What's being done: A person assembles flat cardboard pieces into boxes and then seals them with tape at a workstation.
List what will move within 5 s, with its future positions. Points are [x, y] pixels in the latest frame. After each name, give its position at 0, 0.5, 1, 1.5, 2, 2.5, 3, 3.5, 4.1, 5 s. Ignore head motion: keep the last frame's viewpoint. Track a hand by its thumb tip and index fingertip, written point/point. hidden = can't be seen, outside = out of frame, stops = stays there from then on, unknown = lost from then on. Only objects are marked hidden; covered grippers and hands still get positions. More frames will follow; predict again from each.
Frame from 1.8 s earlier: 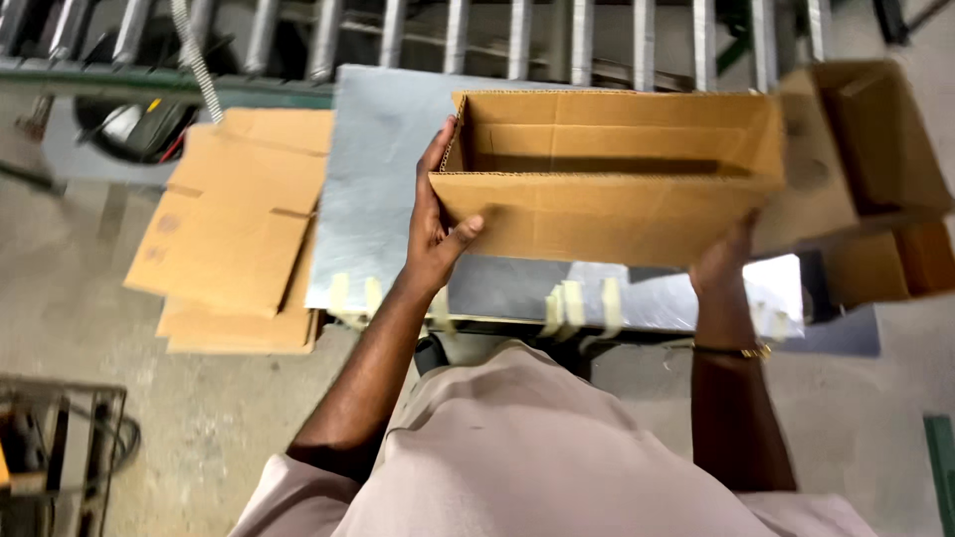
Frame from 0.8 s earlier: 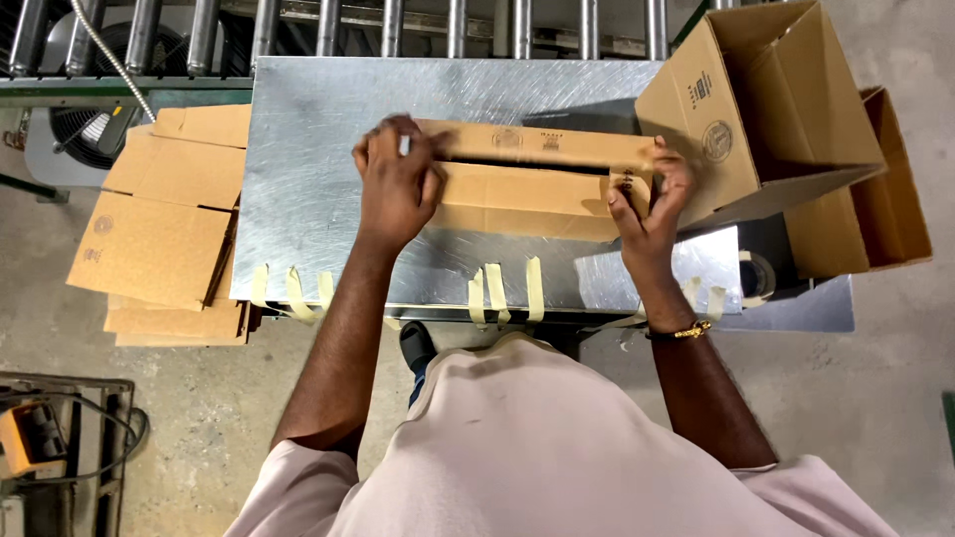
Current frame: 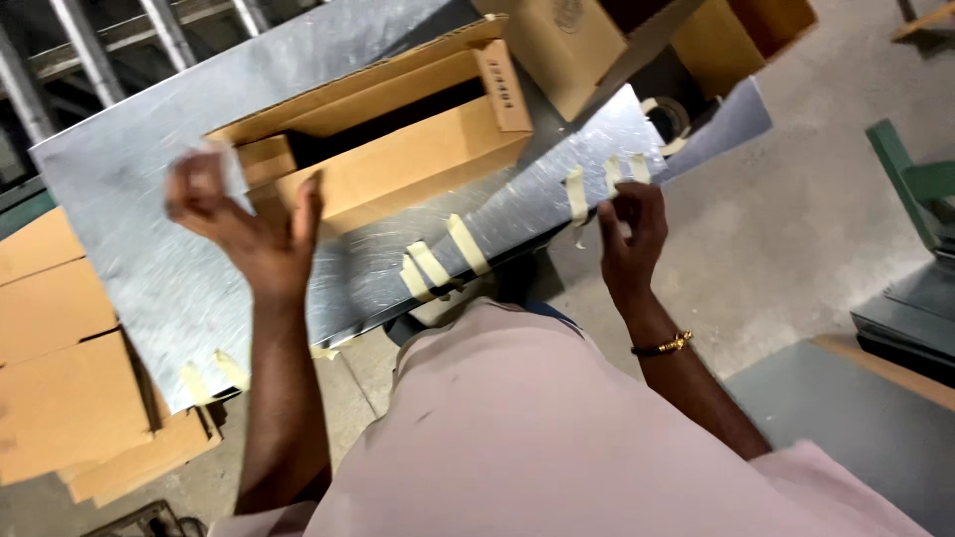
long narrow cardboard box: [380, 137] [386, 123] [370, 134] [361, 154] [372, 143] [364, 127] [367, 122] [362, 124] [379, 143] [373, 144]
masking tape strip: hidden hidden hidden hidden hidden hidden [637, 174] [650, 193] [452, 93] [397, 106]
left hand: [310, 169]/[218, 156] [358, 199]/[297, 183] [341, 238]/[306, 222] [319, 211]/[317, 215] [292, 155]/[242, 124] [277, 137]/[251, 138] [250, 135]/[250, 149] [250, 138]/[247, 151] [277, 154]/[266, 154] [314, 130]/[293, 118]
right hand: [604, 199]/[611, 190] [482, 95]/[490, 76] [518, 82]/[525, 25] [517, 123]/[492, 107] [452, 104]/[455, 49] [537, 121]/[543, 78] [630, 217]/[641, 202] [664, 221]/[663, 220] [412, 117]/[394, 123] [367, 130]/[324, 105]

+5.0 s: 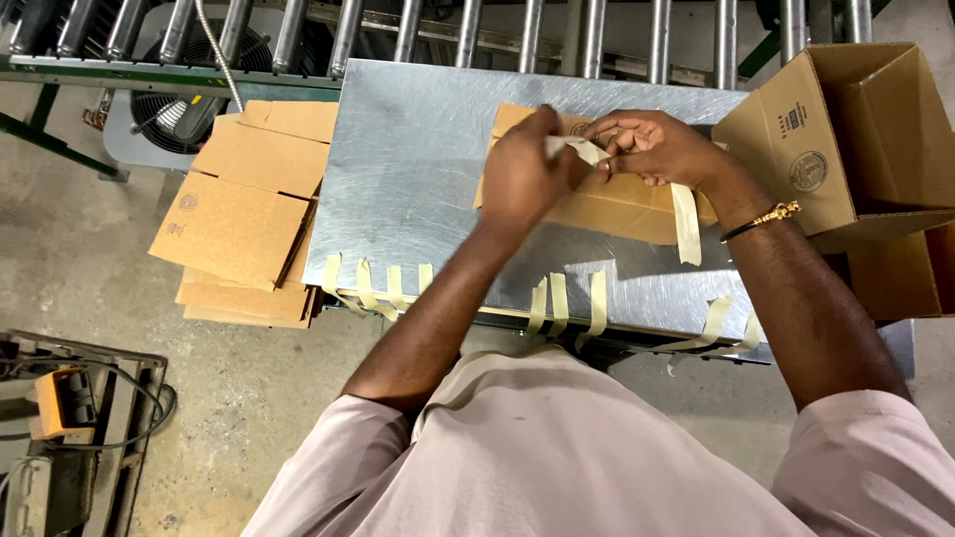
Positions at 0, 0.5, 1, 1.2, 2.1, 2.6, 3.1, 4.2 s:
long narrow cardboard box: [600, 182] [598, 178] [593, 179] [594, 177] [613, 175] [610, 171] [603, 201] [590, 208]
masking tape strip: [634, 167] [590, 153] [588, 152] [589, 152] [612, 143] [629, 147] [613, 174] [595, 201]
left hand: [566, 149]/[560, 134] [492, 118]/[475, 135] [495, 127]/[470, 141] [493, 127]/[471, 144] [551, 135]/[535, 135] [554, 137]/[531, 145] [549, 172]/[526, 172] [535, 185]/[523, 186]
right hand: [604, 170]/[585, 137] [620, 156]/[611, 129] [624, 150]/[633, 134] [624, 146]/[635, 134] [646, 157]/[644, 135] [735, 163]/[740, 156] [718, 172]/[732, 174] [704, 219]/[699, 226]

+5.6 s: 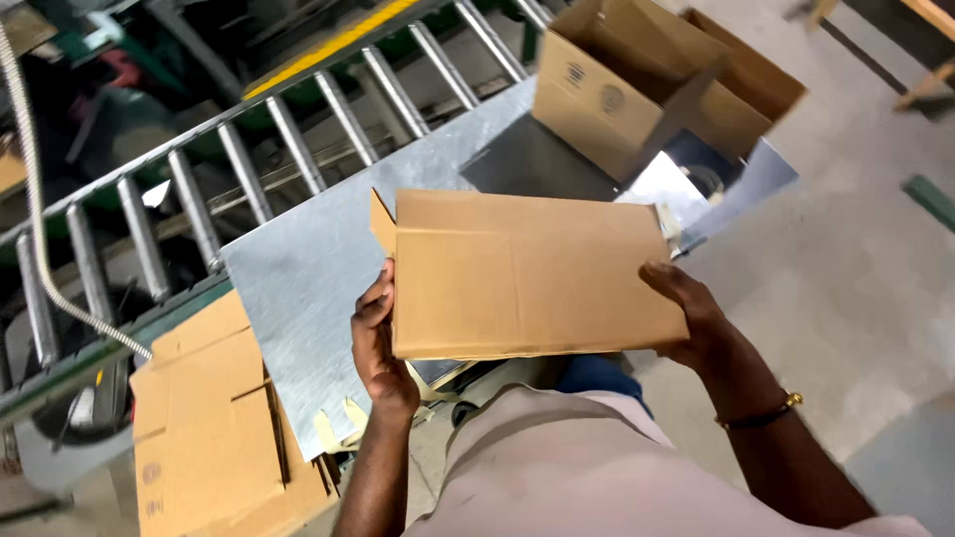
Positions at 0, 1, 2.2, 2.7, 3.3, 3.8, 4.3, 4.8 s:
long narrow cardboard box: [530, 273] [756, 141] [717, 154] stops
small square cardboard box: [206, 418] [206, 418] [206, 418] [205, 424] [270, 343] [466, 214] [463, 214] [461, 222]
left hand: [374, 396]/[396, 291] [766, 195]/[719, 154] [234, 491]/[238, 526] [201, 473]/[193, 514] [224, 447]/[201, 436] [466, 300]/[375, 255] [441, 253]/[429, 235] [422, 245]/[391, 211]
right hand: [651, 333]/[644, 248] [736, 218]/[817, 177] [513, 303]/[509, 288] [412, 368]/[402, 355] [477, 278]/[475, 223] [543, 158]/[538, 112] [567, 194]/[474, 173] [488, 190]/[480, 167]

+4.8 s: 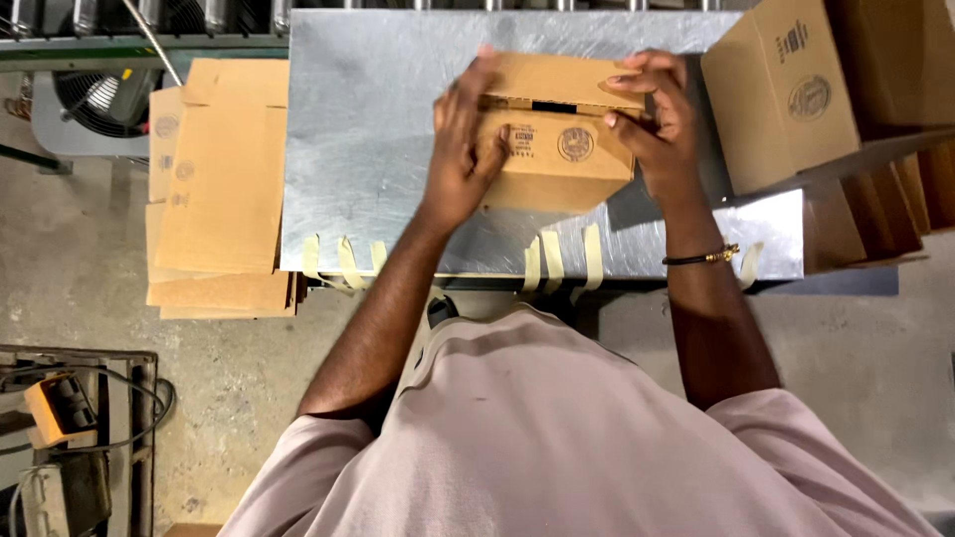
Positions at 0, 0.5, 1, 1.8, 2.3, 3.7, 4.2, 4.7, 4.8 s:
small square cardboard box: [555, 131] [566, 125] [557, 136] [551, 126] [551, 139] [548, 129] [536, 128] [532, 119] [531, 120]
masking tape strip: [379, 257] [379, 257] [379, 257] [516, 333] [585, 111] [576, 102] [541, 98] [522, 100] [522, 104]
left hand: [506, 132]/[496, 72] [502, 120]/[507, 82] [391, 283]/[389, 273] [473, 326]/[480, 324] [621, 102]/[612, 102] [601, 103]/[599, 102] [587, 88]/[566, 96] [445, 106]/[435, 79] [447, 110]/[432, 90]
right hand: [607, 114]/[618, 82] [587, 174]/[622, 72] [584, 164]/[616, 84] [582, 171]/[610, 85] [662, 143]/[616, 81] [619, 151]/[633, 132] [560, 146]/[606, 64] [558, 149]/[596, 70] [558, 149]/[595, 70]

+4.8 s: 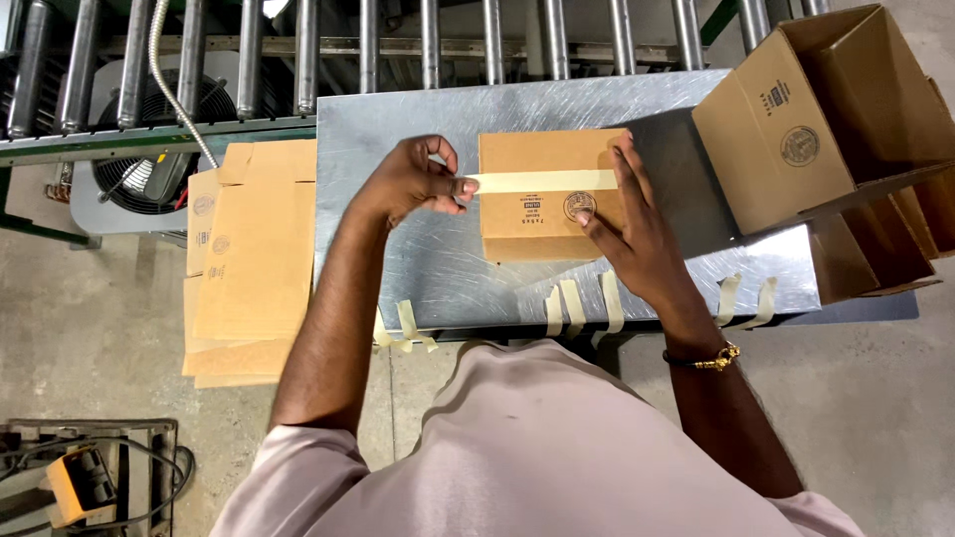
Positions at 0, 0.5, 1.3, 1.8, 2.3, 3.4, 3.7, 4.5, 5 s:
small square cardboard box: [552, 194] [554, 187] [564, 193] outside outside [887, 115] stops
long narrow cardboard box: [257, 251] [257, 251] [257, 251] [257, 251] [257, 251] [257, 251] [257, 251] [210, 262] [509, 218]
left hand: [473, 189]/[458, 172] [431, 204]/[418, 195] [479, 161]/[492, 159] [759, 197]/[807, 129] [734, 197]/[758, 144] [526, 253]/[506, 220] [262, 285]/[247, 296] [117, 335]/[90, 341] [326, 290]/[296, 206]
right hand: [580, 219]/[608, 150] [581, 219]/[622, 143] [637, 195]/[608, 186] outside [862, 103]/outside [838, 152]/[910, 126] [655, 238]/[674, 225] [399, 248]/[421, 188] [696, 213]/[690, 170]

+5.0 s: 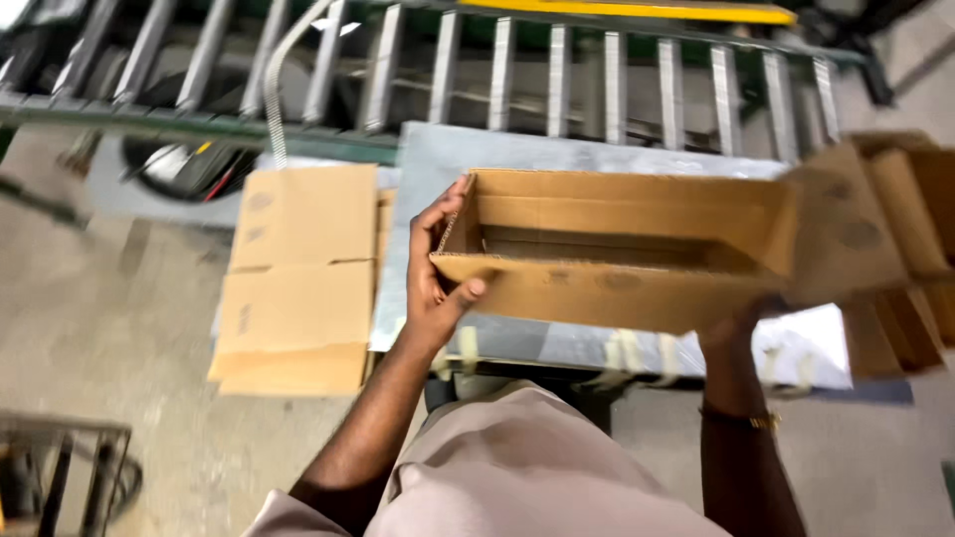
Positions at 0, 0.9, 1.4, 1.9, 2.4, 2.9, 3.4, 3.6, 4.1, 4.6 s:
long narrow cardboard box: [612, 251] [644, 252] [639, 257] [634, 253] [614, 248] [617, 247] [625, 252] [617, 256] [640, 262] [641, 261]
masking tape strip: [768, 365] [768, 365] [768, 365] [768, 365] [768, 365] [786, 370] [913, 355] [785, 279] [706, 272] [655, 241]
left hand: [491, 287]/[459, 206] [573, 246]/[549, 203] [566, 243]/[581, 226] [560, 245]/[588, 224] [544, 244]/[573, 223] [546, 244]/[582, 224] [549, 249]/[572, 227] [556, 250]/[576, 227] [598, 261]/[581, 225] [556, 225]/[555, 231]
right hand: [769, 272]/[762, 234] [743, 271]/[786, 227] [743, 275]/[749, 247] [674, 399]/[670, 376] [691, 400]/[684, 386] [751, 401]/[745, 411] [894, 385]/[880, 383] [787, 292]/[750, 284] [676, 268]/[636, 262] [674, 248]/[630, 236]

